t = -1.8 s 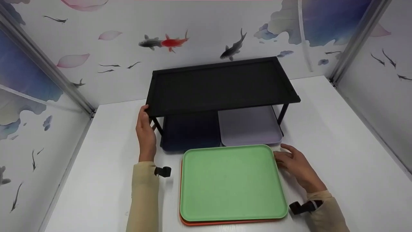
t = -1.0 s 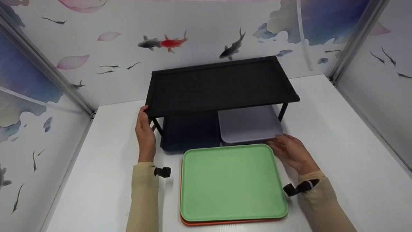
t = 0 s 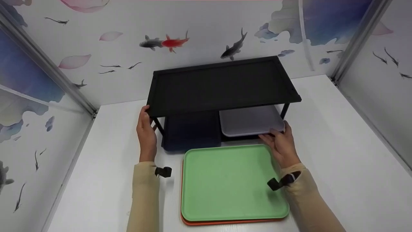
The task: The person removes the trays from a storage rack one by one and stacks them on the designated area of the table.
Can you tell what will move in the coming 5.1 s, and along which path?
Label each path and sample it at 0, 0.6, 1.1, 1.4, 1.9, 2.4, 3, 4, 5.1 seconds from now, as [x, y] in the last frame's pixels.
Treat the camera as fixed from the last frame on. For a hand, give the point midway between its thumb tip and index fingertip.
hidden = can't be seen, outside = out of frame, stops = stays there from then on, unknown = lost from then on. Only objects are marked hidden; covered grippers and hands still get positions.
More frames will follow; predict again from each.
lavender tray: [250, 115] [252, 119] [257, 124] [257, 128] [255, 133] [253, 137] [250, 141] [246, 146] [244, 153]
right hand: [281, 126] [287, 130] [297, 135] [301, 137] [303, 137] [304, 136] [303, 135] [301, 138] [298, 138]

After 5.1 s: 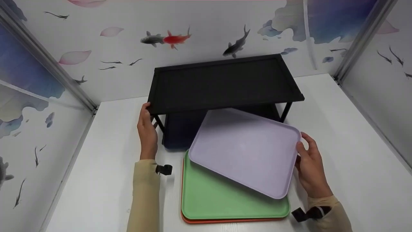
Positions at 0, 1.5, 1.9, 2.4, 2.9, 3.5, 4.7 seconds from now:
lavender tray: [245, 151] [243, 165] [242, 170] [241, 171] [238, 174] [235, 177] [233, 181]
right hand: [300, 137] [292, 138] [290, 139] [288, 140] [284, 146] [280, 151] [262, 136]

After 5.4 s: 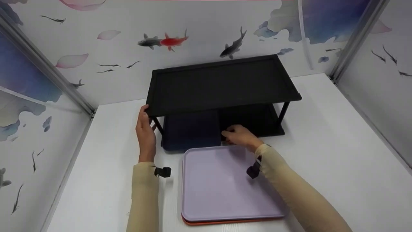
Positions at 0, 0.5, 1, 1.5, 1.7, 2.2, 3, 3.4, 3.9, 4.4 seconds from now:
dark blue tray: [191, 126] [191, 124] [190, 119] [197, 119] [202, 121] [218, 128] [255, 134] [259, 135] [256, 139] [252, 144]
right hand: [228, 132] [221, 131] [214, 129] [227, 122] [234, 122] [256, 130] [298, 138] [303, 141] stops

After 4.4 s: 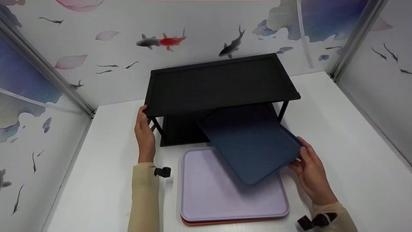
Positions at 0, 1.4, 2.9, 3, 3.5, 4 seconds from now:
dark blue tray: [250, 144] [247, 154] [245, 168] [245, 169] [245, 173] [244, 178]

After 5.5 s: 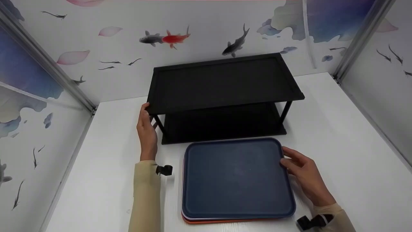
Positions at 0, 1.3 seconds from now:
left hand: [152, 108] [151, 124]
right hand: [283, 153] [293, 148]

